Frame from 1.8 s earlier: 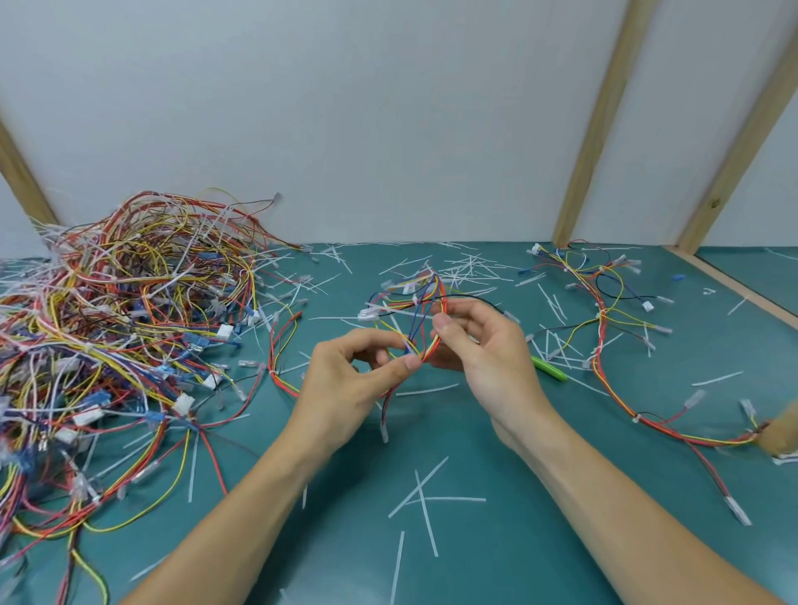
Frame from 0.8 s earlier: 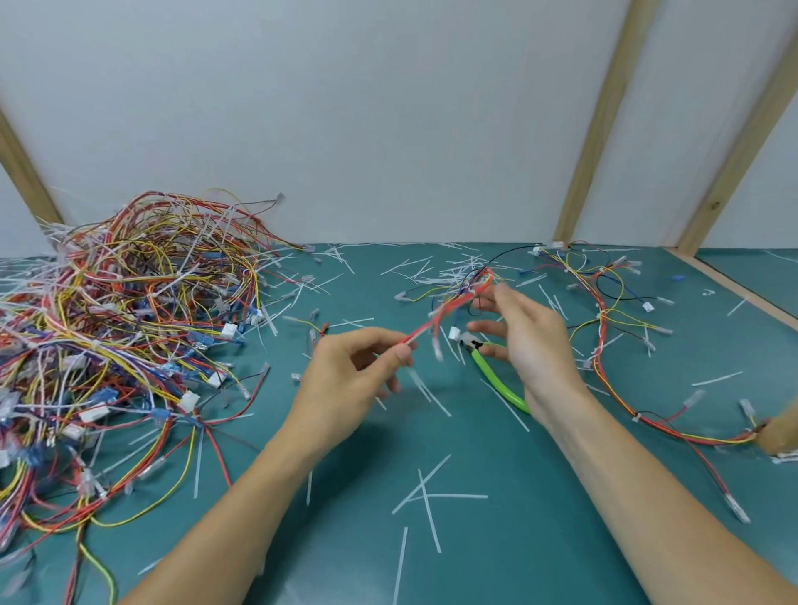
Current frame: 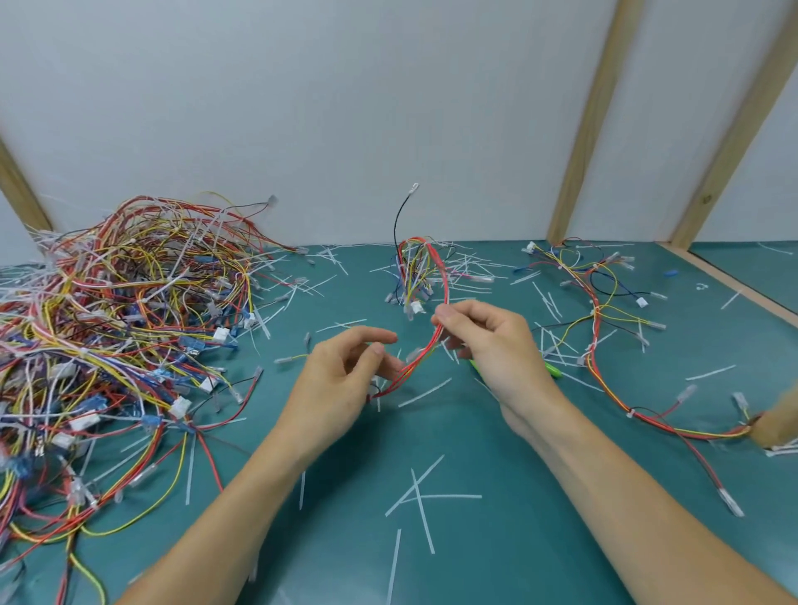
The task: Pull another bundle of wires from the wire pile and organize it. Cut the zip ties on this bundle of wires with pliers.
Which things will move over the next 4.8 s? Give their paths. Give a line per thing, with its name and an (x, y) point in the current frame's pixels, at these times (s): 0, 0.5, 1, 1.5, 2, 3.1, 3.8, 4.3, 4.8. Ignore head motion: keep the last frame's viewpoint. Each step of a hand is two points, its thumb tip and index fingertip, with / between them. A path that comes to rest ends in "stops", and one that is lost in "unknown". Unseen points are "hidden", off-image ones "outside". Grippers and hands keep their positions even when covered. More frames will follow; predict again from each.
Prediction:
multicolored wire bundle: (439, 327) (477, 315) (485, 305) (489, 300) (459, 305) (416, 303) (431, 357) (395, 355) (452, 361)
green-handled cutting pliers: (489, 365) (489, 365) (489, 365) (489, 365) (489, 365) (476, 306) (432, 328) (436, 316) (474, 289)
left hand: (378, 346)/(398, 342) (397, 370)/(432, 332) (363, 330)/(414, 313) (314, 309)/(354, 314) (381, 362)/(380, 362) (277, 301)/(298, 302) (393, 344)/(396, 358) (401, 358)/(405, 358) (381, 337)/(386, 351)
right hand: (436, 306)/(432, 322) (486, 292)/(479, 300) (502, 285)/(496, 302) (524, 285)/(518, 302) (471, 305)/(458, 305) (486, 310)/(452, 330) (401, 371)/(410, 340) (404, 342)/(419, 335) (461, 286)/(458, 303)

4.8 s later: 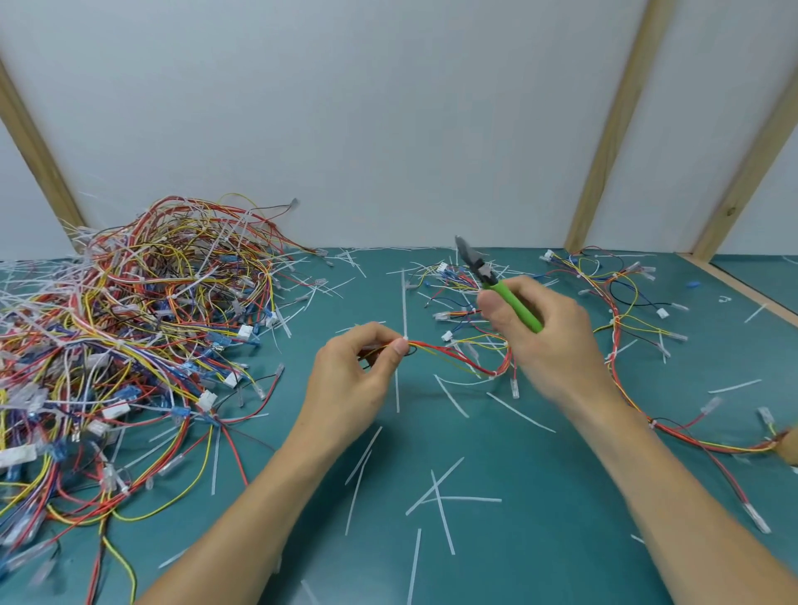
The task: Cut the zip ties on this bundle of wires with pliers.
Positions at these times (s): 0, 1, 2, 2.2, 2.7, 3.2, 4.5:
multicolored wire bundle: (474, 364) (474, 340) (488, 309) (490, 310) (489, 310) (471, 358) (437, 361)
green-handled cutting pliers: (503, 293) (460, 341) (467, 350) (468, 352) (464, 346) (501, 294) (458, 340)
left hand: (404, 339)/(408, 352) (398, 343)/(390, 350) (401, 350)/(399, 359) (401, 351)/(399, 360) (396, 345)/(391, 354) (378, 326)/(389, 326) (427, 371)/(432, 354)
right hand: (488, 290)/(482, 308) (447, 351)/(451, 327) (453, 358)/(458, 346) (450, 361)/(456, 347) (448, 348)/(456, 348) (475, 293)/(484, 320) (434, 368)/(451, 352)

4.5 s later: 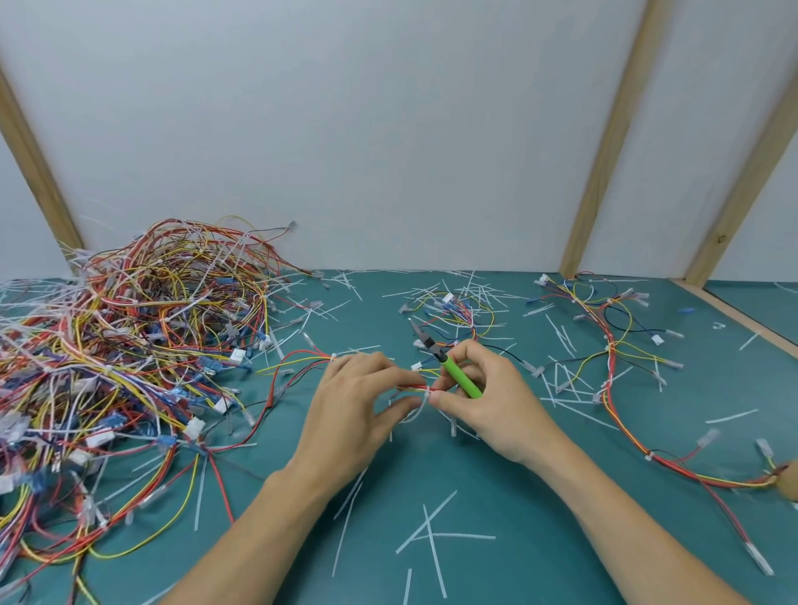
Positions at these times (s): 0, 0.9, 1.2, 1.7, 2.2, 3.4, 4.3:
multicolored wire bundle: (430, 389) (434, 392) (436, 394) (429, 379) (427, 382) (436, 366) (445, 367)
green-handled cutting pliers: (451, 368) (464, 357) (462, 366) (464, 365) (461, 366) (452, 381) (453, 387)
left hand: (420, 399)/(425, 382) (415, 392)/(404, 395) (394, 394)/(399, 388) (387, 371)/(384, 382) (384, 372)/(382, 391) (384, 375)/(382, 383) (387, 379)/(387, 383)
right hand: (427, 395)/(444, 380) (440, 361)/(459, 366) (450, 372)/(466, 383) (444, 379)/(460, 365) (443, 370)/(459, 374) (434, 393)/(452, 377) (436, 399)/(465, 394)

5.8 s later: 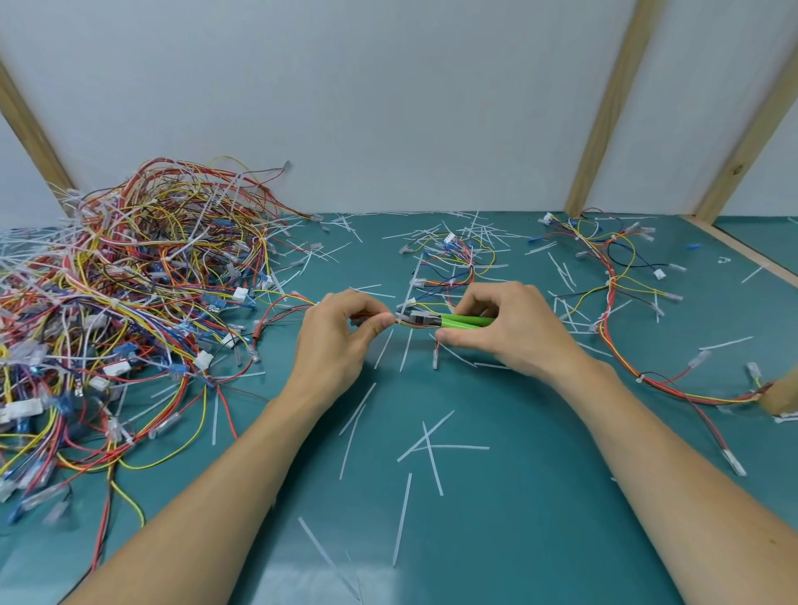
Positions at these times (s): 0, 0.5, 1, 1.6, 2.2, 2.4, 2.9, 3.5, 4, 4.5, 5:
multicolored wire bundle: (446, 306) (447, 304) (438, 308) (430, 319) (420, 329) (419, 326) (408, 334) (421, 327) (400, 318) (391, 325) (396, 327)
green-handled cutting pliers: (453, 321) (452, 318) (472, 288) (470, 299) (437, 310) (435, 307) (438, 298) (456, 284) (471, 292) (454, 317) (457, 320)
left hand: (392, 316)/(392, 320) (392, 314)/(392, 317) (377, 302)/(395, 304) (361, 302)/(373, 319) (416, 318)/(407, 345) (410, 318)/(415, 336) (418, 336)/(415, 329) (418, 333)/(420, 325) (384, 321)/(382, 320) (396, 327)/(380, 295) (394, 330)/(382, 294)
right hand: (434, 334)/(463, 327) (435, 330)/(461, 326) (467, 318)/(471, 296) (457, 321)/(470, 304) (425, 332)/(441, 310) (422, 330)/(440, 308) (420, 325)/(433, 307) (434, 310)/(451, 298) (447, 313)/(471, 292) (432, 338)/(453, 309) (440, 339)/(458, 315)

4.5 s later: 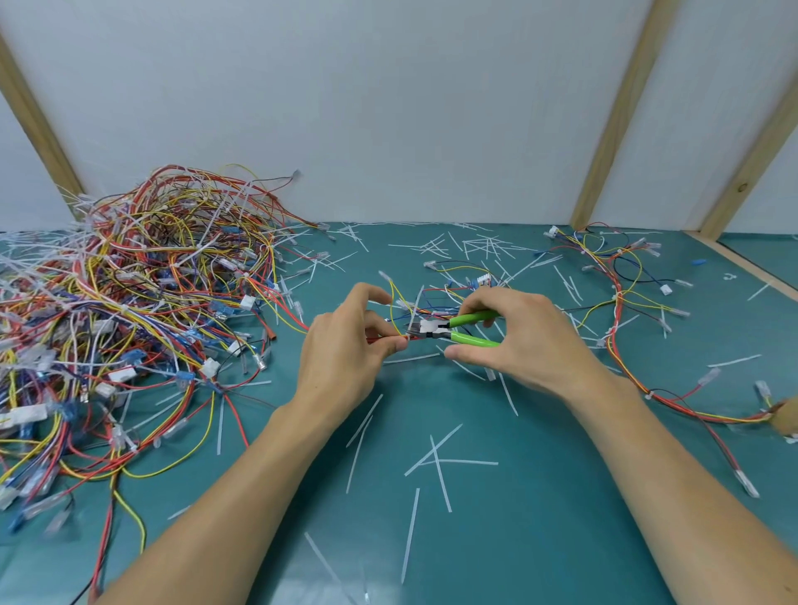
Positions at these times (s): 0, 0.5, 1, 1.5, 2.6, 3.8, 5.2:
multicolored wire bundle: (399, 336) (404, 338) (407, 341) (415, 325) (415, 319) (401, 339) (408, 332)
green-handled cutting pliers: (463, 329) (465, 332) (468, 337) (502, 282) (455, 317) (451, 316) (471, 324)
left hand: (404, 338)/(388, 306) (402, 341)/(390, 304) (404, 342)/(394, 304) (396, 331)/(405, 310) (393, 317)/(407, 299) (431, 336)/(424, 342) (408, 328)/(402, 335)
right hand: (441, 350)/(462, 321) (448, 351)/(467, 328) (452, 353)/(472, 331) (483, 281)/(496, 296) (435, 338)/(451, 322) (430, 340)/(444, 321) (451, 341)/(466, 315)

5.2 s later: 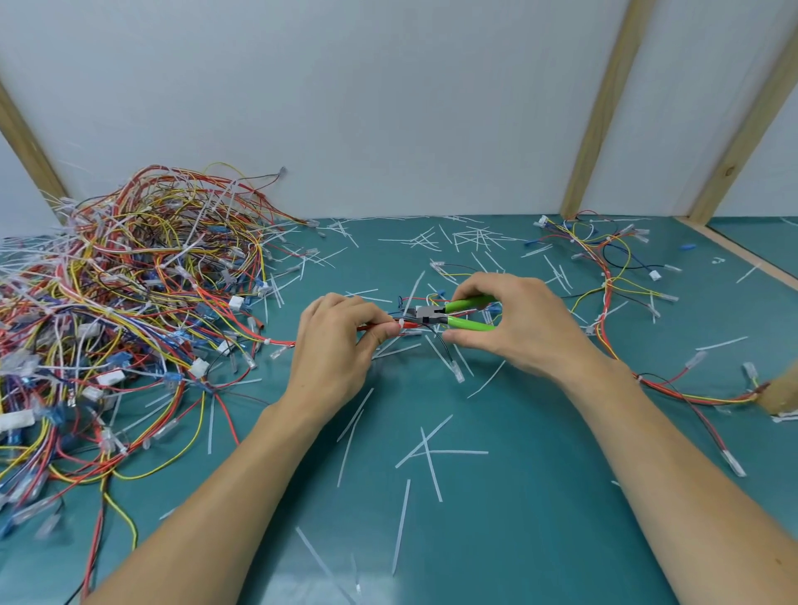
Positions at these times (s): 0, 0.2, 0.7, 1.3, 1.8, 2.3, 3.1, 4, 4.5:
green-handled cutting pliers: (459, 316) (456, 319) (457, 324) (459, 325) (484, 277) (469, 300) (439, 314) (441, 315) (452, 305)
left hand: (397, 322)/(391, 329) (397, 322)/(392, 326) (401, 325)/(394, 329) (401, 325)/(396, 329) (396, 321)/(394, 325) (396, 323)/(397, 331) (429, 336)/(410, 330) (415, 336)/(405, 333) (397, 308)/(390, 337)
right hand: (439, 333)/(454, 307) (439, 335)/(455, 313) (445, 341)/(459, 322) (444, 342)/(459, 324) (466, 291)/(478, 289) (456, 327)/(472, 302) (410, 342)/(441, 314) (412, 349)/(442, 313) (425, 325)/(450, 310)

